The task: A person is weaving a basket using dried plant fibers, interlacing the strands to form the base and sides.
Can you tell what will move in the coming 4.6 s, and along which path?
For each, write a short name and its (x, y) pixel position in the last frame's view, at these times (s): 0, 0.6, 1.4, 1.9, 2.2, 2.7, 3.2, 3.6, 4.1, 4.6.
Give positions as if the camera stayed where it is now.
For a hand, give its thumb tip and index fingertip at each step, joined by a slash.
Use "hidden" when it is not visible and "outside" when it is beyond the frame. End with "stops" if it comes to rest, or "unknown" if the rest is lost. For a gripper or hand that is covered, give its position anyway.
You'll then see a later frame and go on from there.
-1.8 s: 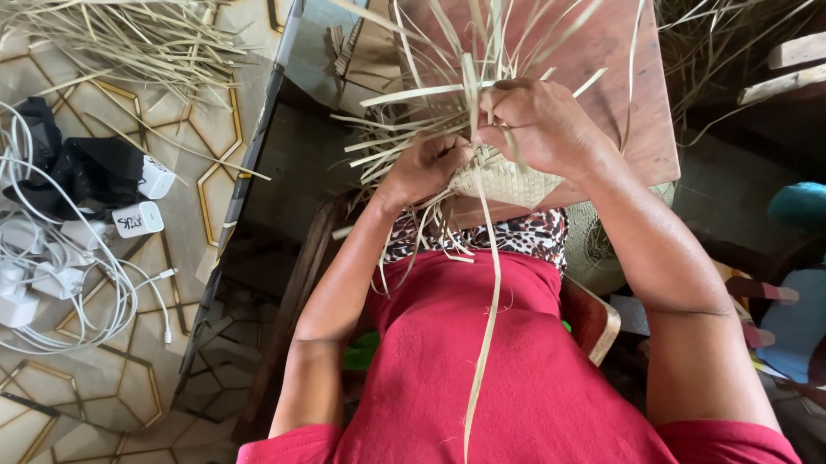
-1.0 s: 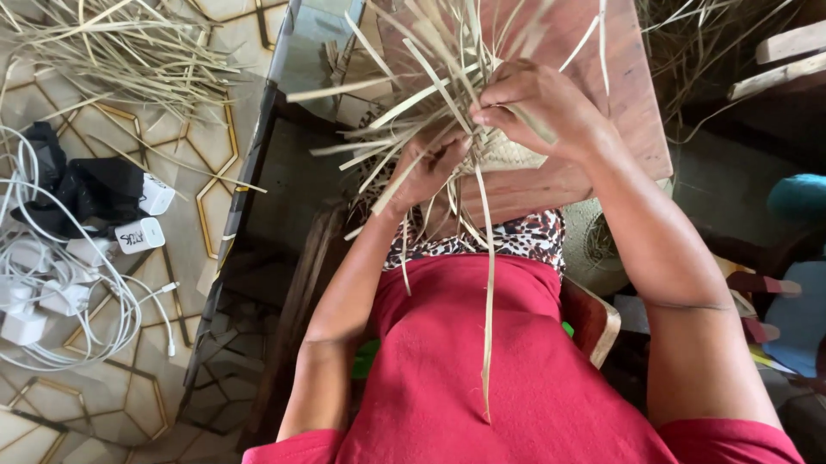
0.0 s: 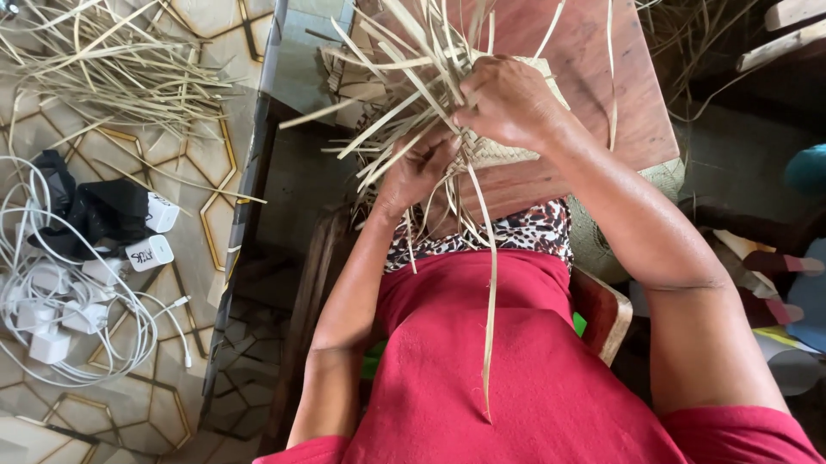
partly woven straw basket: (488, 139) (489, 137) (483, 138) (486, 128) (488, 104) (490, 107) (488, 146) (487, 150) (487, 152) (494, 113)
left hand: (455, 145)/(466, 135) (455, 148)/(461, 153) (450, 151)/(462, 147) (447, 143)/(454, 149) (451, 140)/(451, 159) (457, 129)/(451, 151) (458, 153)/(462, 152) (459, 152)/(466, 147) (457, 156)/(464, 146) (452, 139)/(441, 170)
right hand: (458, 113)/(480, 114) (461, 124)/(465, 116) (474, 102)/(474, 105) (469, 128)/(472, 130) (477, 139)/(481, 144) (473, 149)/(471, 145) (461, 109)/(481, 102) (464, 125)/(473, 111) (470, 123)/(469, 125) (484, 157)/(477, 156)

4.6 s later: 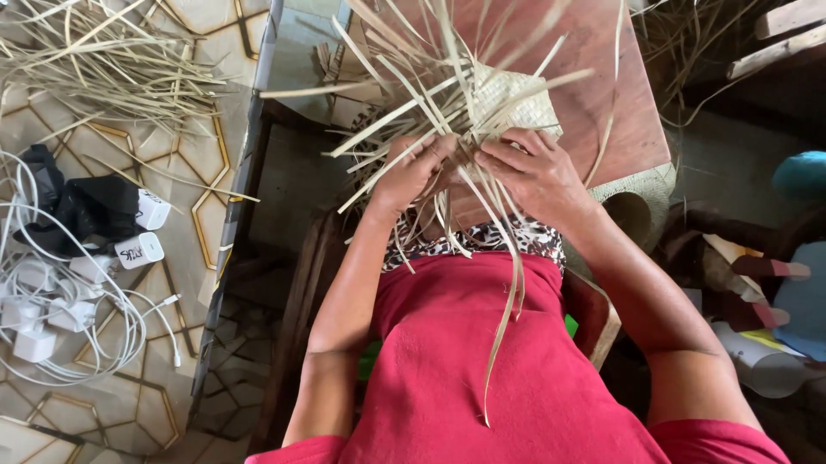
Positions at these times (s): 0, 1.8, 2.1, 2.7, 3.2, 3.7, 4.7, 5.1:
partly woven straw basket: (497, 113) (494, 160) (496, 160) (497, 139) (493, 157) (497, 124) (502, 152) (503, 154)
left hand: (453, 139)/(442, 170) (460, 153)/(476, 141) (472, 168)/(478, 157) (471, 152)/(472, 158) (470, 158)/(462, 177) (464, 150)/(451, 181) (466, 174)/(473, 175) (472, 168)/(462, 194)
right hand: (485, 158)/(478, 156) (481, 140)/(479, 136) (469, 139)/(476, 132) (483, 147)/(481, 143) (475, 131)/(495, 136) (497, 164)/(492, 165) (519, 129)/(520, 137) (514, 142)/(489, 150)

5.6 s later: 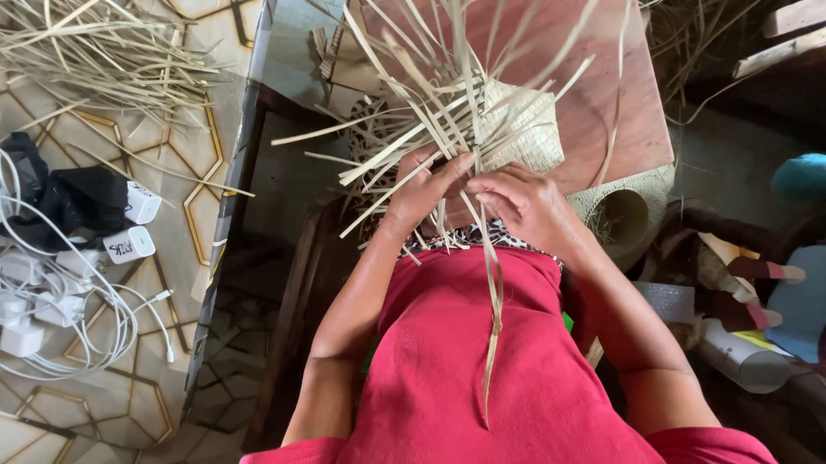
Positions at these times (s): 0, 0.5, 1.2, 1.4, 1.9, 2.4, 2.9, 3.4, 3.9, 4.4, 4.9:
partly woven straw basket: (506, 131) (511, 126) (508, 110) (508, 112) (515, 127) (510, 128) (509, 122) (493, 146) (494, 153) (487, 155) (488, 159)
left hand: (471, 156)/(467, 156) (477, 154)/(469, 147) (464, 161)/(465, 163) (471, 145)/(468, 145) (467, 140)/(462, 128) (451, 150)/(450, 154) (444, 148)/(455, 159) (451, 154)/(465, 155) (444, 151)/(453, 141) (440, 160)/(444, 151) (451, 157)/(453, 159)
right hand: (488, 194)/(472, 179) (487, 182)/(486, 172) (474, 150)/(478, 153) (483, 147)/(483, 144) (417, 218)/(410, 232) (456, 205)/(428, 207) (481, 144)/(460, 148) (467, 120)/(459, 128) (476, 150)/(463, 113) (472, 113)/(466, 107) (488, 143)/(492, 134)

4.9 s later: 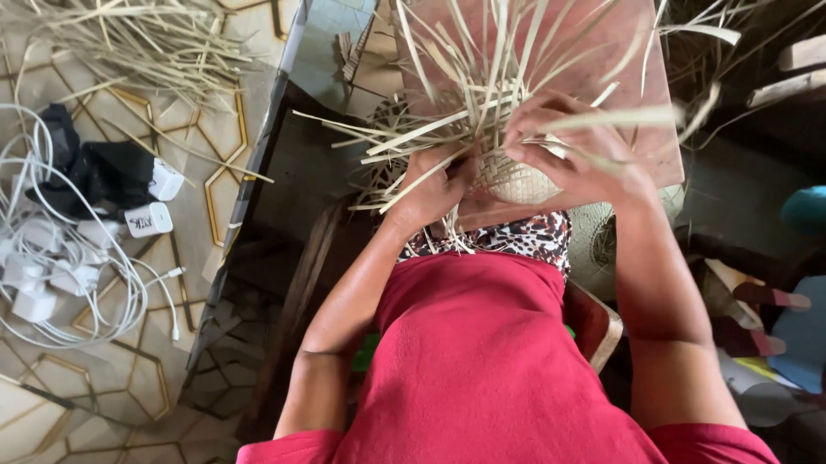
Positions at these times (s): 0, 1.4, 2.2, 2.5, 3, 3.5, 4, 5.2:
partly woven straw basket: (508, 168) (503, 108) (506, 138) (508, 141) (508, 146) (508, 148) (511, 150) (532, 143)
left hand: (472, 164)/(473, 166) (470, 132)/(464, 154) (468, 125)/(472, 127) (472, 131)/(481, 121) (472, 140)/(476, 144) (474, 147)/(480, 139) (475, 151)/(480, 151) (477, 159)/(476, 176)
right hand: (510, 152)/(515, 144) (527, 134)/(563, 94) (490, 114)/(496, 94) (494, 104)/(493, 101) (499, 109)/(494, 108) (486, 111)/(502, 102) (484, 111)/(487, 107) (573, 231)/(511, 210)

